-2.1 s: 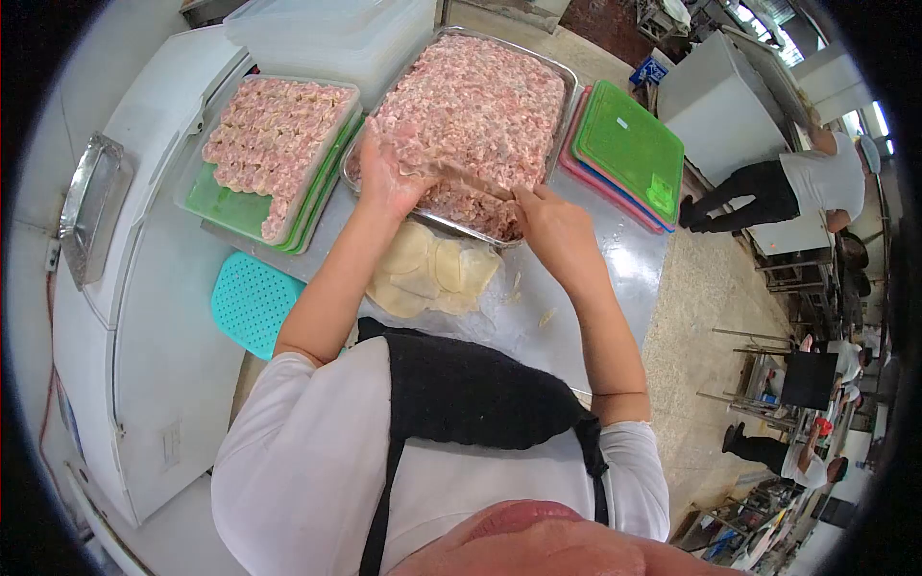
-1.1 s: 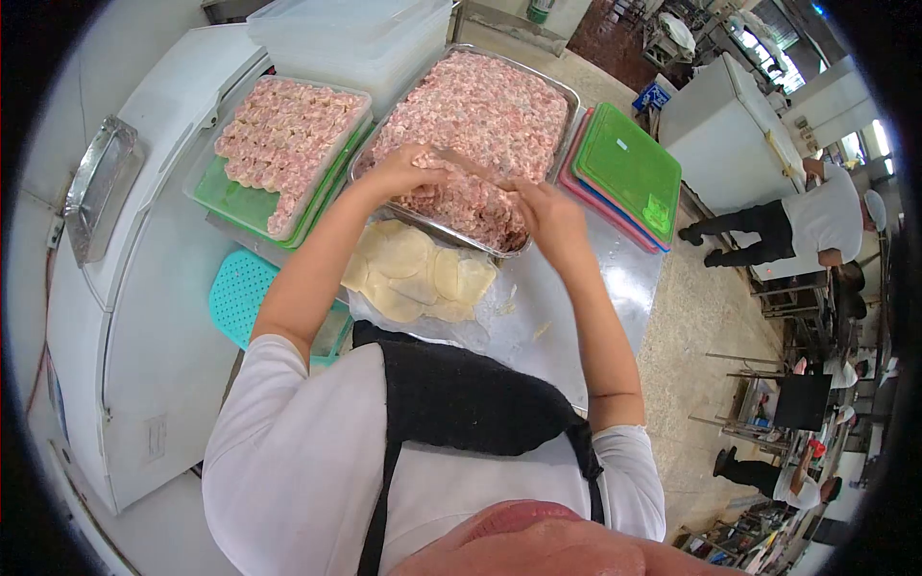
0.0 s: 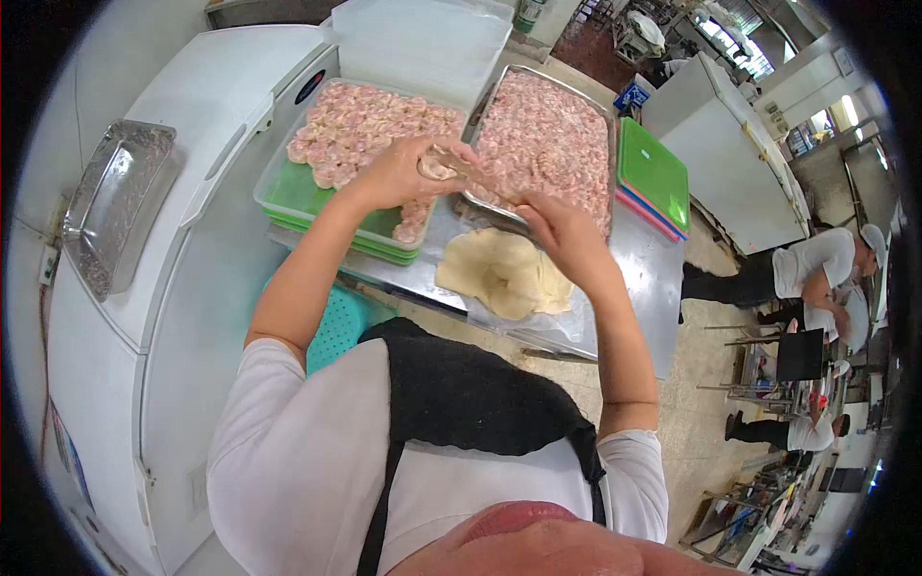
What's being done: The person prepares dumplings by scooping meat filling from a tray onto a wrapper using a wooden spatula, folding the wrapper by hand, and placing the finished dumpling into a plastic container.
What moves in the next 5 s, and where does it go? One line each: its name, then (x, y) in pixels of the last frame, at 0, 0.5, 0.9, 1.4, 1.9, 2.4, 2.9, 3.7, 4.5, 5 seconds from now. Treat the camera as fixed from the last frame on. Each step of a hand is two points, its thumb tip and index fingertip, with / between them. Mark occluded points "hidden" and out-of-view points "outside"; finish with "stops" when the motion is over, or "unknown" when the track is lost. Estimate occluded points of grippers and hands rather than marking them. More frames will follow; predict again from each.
wooden spatula: (483, 179) (528, 222) (549, 203) (611, 233) (604, 246) (601, 229) (564, 205) (576, 190) (606, 190) (597, 195)
meat dumpling in round wrapper: (436, 166) (290, 163) (302, 157) hidden hidden hidden hidden hidden hidden hidden
meat dumpling in round wrapper: hidden hidden hidden hidden (574, 275) (516, 214) (500, 186) (540, 157) (569, 180) (565, 171)
left hand: (458, 189)/(458, 146) (296, 176)/(287, 141) (315, 171)/(306, 128) (558, 263)/(566, 249) (571, 268)/(568, 264) (505, 193)/(509, 187) (492, 161)/(504, 159) (514, 117)/(547, 134) (579, 197)/(580, 174) (557, 129)/(573, 157)
right hand: (531, 207)/(527, 195) (540, 245)/(536, 241) (569, 241)/(559, 247) (635, 232)/(644, 238) (618, 244)/(620, 248) (609, 225)/(615, 230) (583, 214)/(580, 224) (607, 218)/(607, 206) (628, 214)/(622, 203) (626, 219)/(624, 206)

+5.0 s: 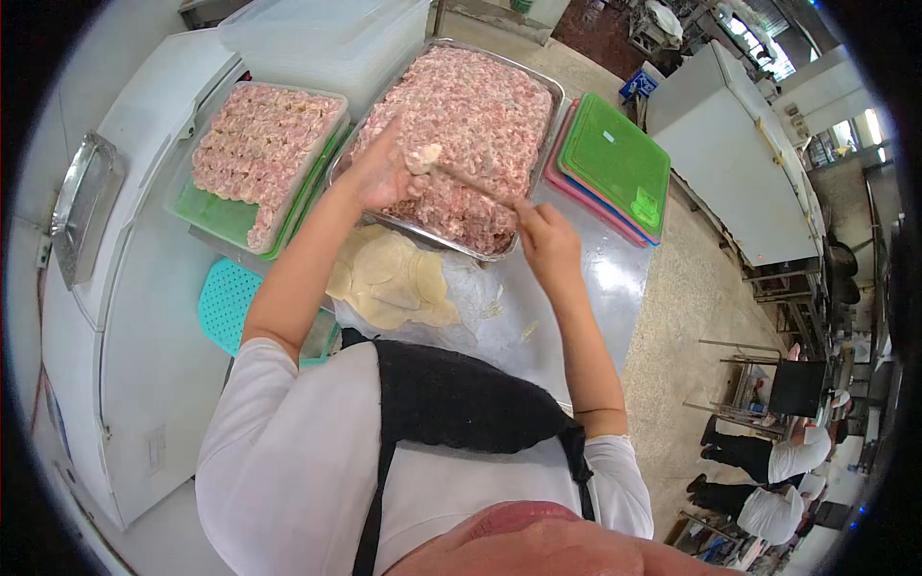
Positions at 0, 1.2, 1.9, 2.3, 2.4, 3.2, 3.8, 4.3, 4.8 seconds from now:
wooden spatula: (477, 186) (465, 186) (296, 196) (359, 213) (355, 213) (364, 216) (432, 208) (516, 231) (518, 238)
meat dumpling in round wrapper: (422, 158) (402, 176) (196, 175) (184, 171) (187, 170) hidden hidden hidden hidden
left hand: (404, 107)/(438, 139) (421, 202)/(423, 165) (199, 192)/(201, 161) (184, 175)/(180, 147) (189, 174)/(186, 147) (195, 180)/(189, 153) (209, 188)/(201, 145) (201, 181)/(187, 157) (189, 145)/(221, 129)
right hand: (519, 217)/(518, 199) (505, 221)/(498, 200) (318, 225)/(327, 209) (366, 259)/(370, 250) (360, 259)/(365, 249) (366, 278)/(372, 268) (447, 257)/(450, 247) (533, 266)/(526, 258) (539, 273)/(531, 265)

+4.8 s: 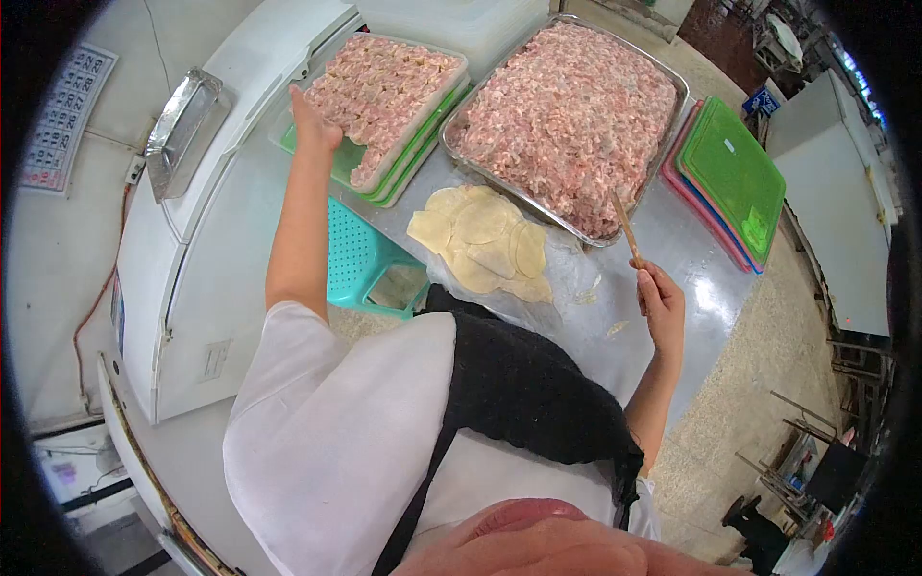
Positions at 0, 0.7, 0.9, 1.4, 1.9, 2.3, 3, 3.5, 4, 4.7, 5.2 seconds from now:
wooden spatula: (627, 228) (597, 199) (577, 190) (606, 207) (578, 221) (575, 223) (563, 221) (560, 207) (537, 177) (558, 202) (569, 158)
torn dough wrapper: hidden hidden hidden hidden hidden hidden (498, 211) (484, 213) (492, 187) (458, 151) (509, 121)
left hand: (300, 83)/(335, 72) (337, 122)/(326, 106) (350, 127)/(350, 112) (368, 141)/(369, 118) (525, 251)/(532, 240) (479, 230)/(483, 217) (482, 215)/(490, 207) (481, 211)/(486, 206) (481, 166)/(495, 172) (448, 124)/(461, 127) (491, 89)/(515, 103)
right hand: (641, 268)/(634, 259) (611, 241)/(608, 234) (591, 230)/(587, 228) (630, 220)/(644, 233) (596, 218)/(608, 226) (586, 220)/(600, 232) (580, 214)/(593, 229) (571, 209)/(575, 220) (516, 195)/(522, 208) (542, 218)/(552, 231) (575, 178)/(556, 188)

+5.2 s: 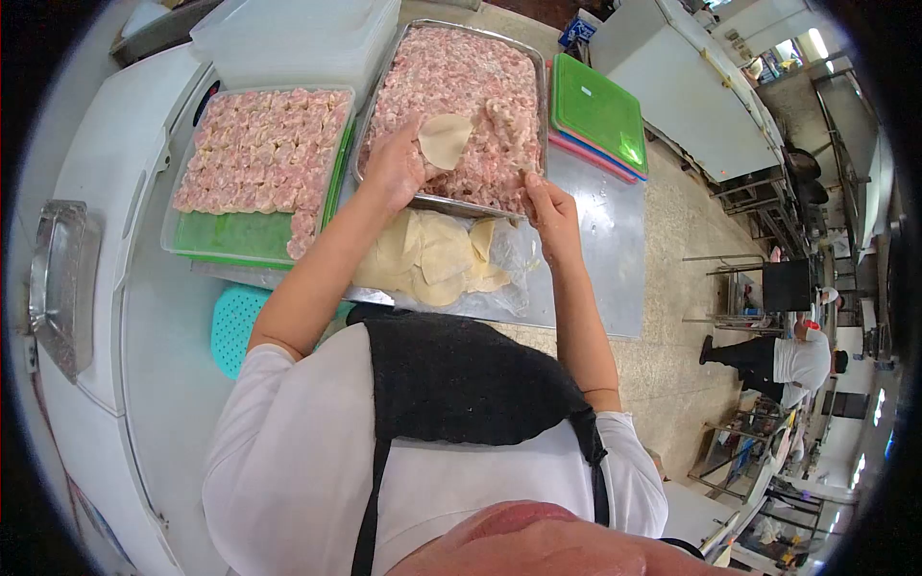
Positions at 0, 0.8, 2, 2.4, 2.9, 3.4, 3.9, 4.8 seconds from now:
wooden spatula: (516, 157) (526, 146) (482, 156) (468, 175) (477, 185) (475, 171) (490, 166) (487, 161)
torn dough wrapper: (445, 140) (528, 264) (537, 281) stops
meat dumpling in round wrapper: hidden hidden (424, 247) (444, 208) (403, 170) (427, 160) (439, 156) (457, 154)
left hand: (423, 114)/(444, 120) (524, 261)/(532, 249) (431, 253)/(422, 242) (428, 206)/(430, 201) (392, 154)/(403, 146) (384, 114)/(432, 115) (405, 109)/(440, 116) (470, 167)/(471, 130)
right hand: (531, 172)/(509, 185) (555, 166)/(540, 183) (507, 164)/(494, 181) (460, 201)/(464, 210) (470, 207)/(481, 220) (508, 191)/(511, 181) (532, 186)/(530, 174) (525, 187)/(517, 178)

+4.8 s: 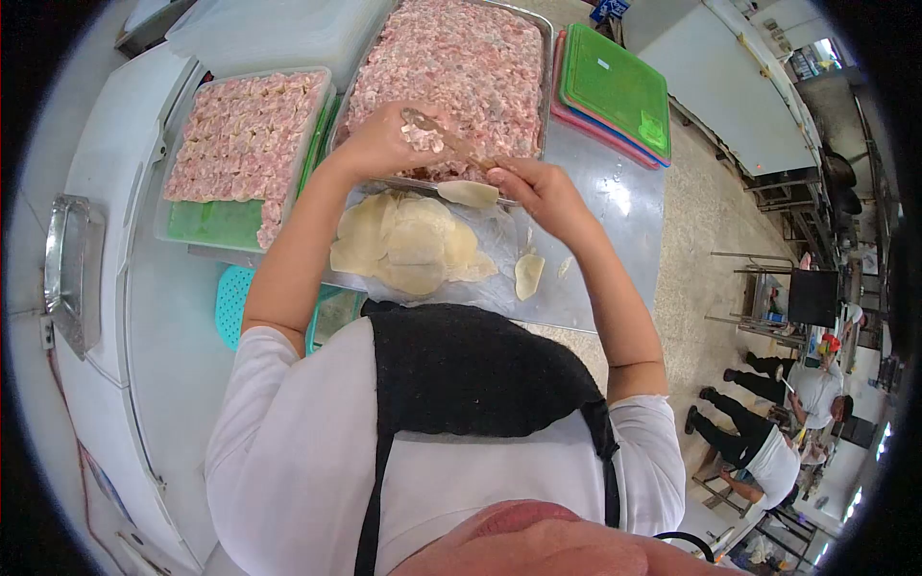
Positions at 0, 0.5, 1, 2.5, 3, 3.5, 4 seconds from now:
wooden spatula: (454, 143) (493, 157) (493, 145) (227, 244) (396, 242) (417, 252) (542, 204)
meat dumpling in round wrapper: (422, 135) (410, 122) (441, 134) (215, 224) (229, 215) (246, 210) hidden
left hand: (436, 150)/(439, 108) (432, 138)/(436, 93) (459, 156)/(473, 113) (233, 248)/(225, 189) (234, 229)/(220, 187) (250, 222)/(233, 173) (259, 211)/(254, 177)
right hand: (498, 173)/(492, 162) (527, 164)/(530, 163) (531, 165)/(525, 168) (264, 266)/(274, 241) (406, 291)/(410, 278) (426, 298)/(426, 286) (546, 250)/(526, 257)

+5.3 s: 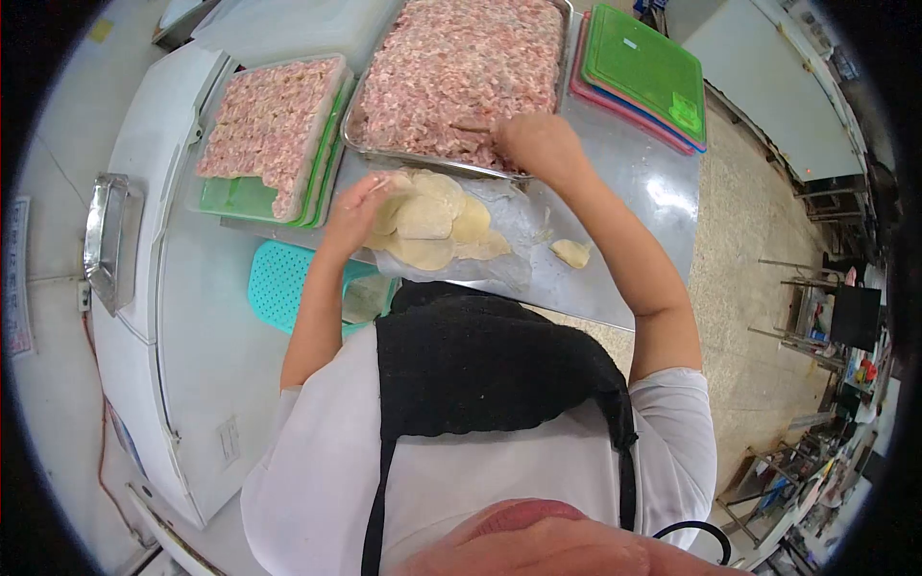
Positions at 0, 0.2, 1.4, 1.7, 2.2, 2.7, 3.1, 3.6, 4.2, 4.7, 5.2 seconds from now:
wooden spatula: (478, 130) (478, 150) (409, 117) (453, 109) (465, 115) (443, 137) (356, 165) (331, 219) (422, 199) (519, 141) (499, 138)
meat dumpling in round wrapper: (389, 199) (391, 208) (376, 110) (408, 96) (424, 121) (398, 128) (320, 164) (220, 196) (266, 192) hidden hidden
round dough wrapper: hidden hidden hidden hidden hidden hidden hidden hidden hidden (400, 208) (409, 191)
left hand: (385, 181)/(391, 176) (384, 193)/(387, 188) (343, 66)/(389, 65) (427, 110)/(423, 54) (448, 131)/(439, 113) (422, 142)/(416, 102) (343, 184)/(340, 130) (228, 212)/(224, 182) (270, 204)/(262, 149) (395, 209)/(400, 184) (400, 182)/(402, 182)
right hand: (514, 129)/(525, 134) (491, 152)/(502, 155) (465, 135)/(468, 119) (500, 136)/(501, 130) (519, 139)/(509, 119) (510, 162)/(504, 146) (412, 182)/(414, 159) (358, 253)/(371, 229) (444, 234)/(452, 226) (553, 139)/(565, 143) (531, 141)/(538, 143)

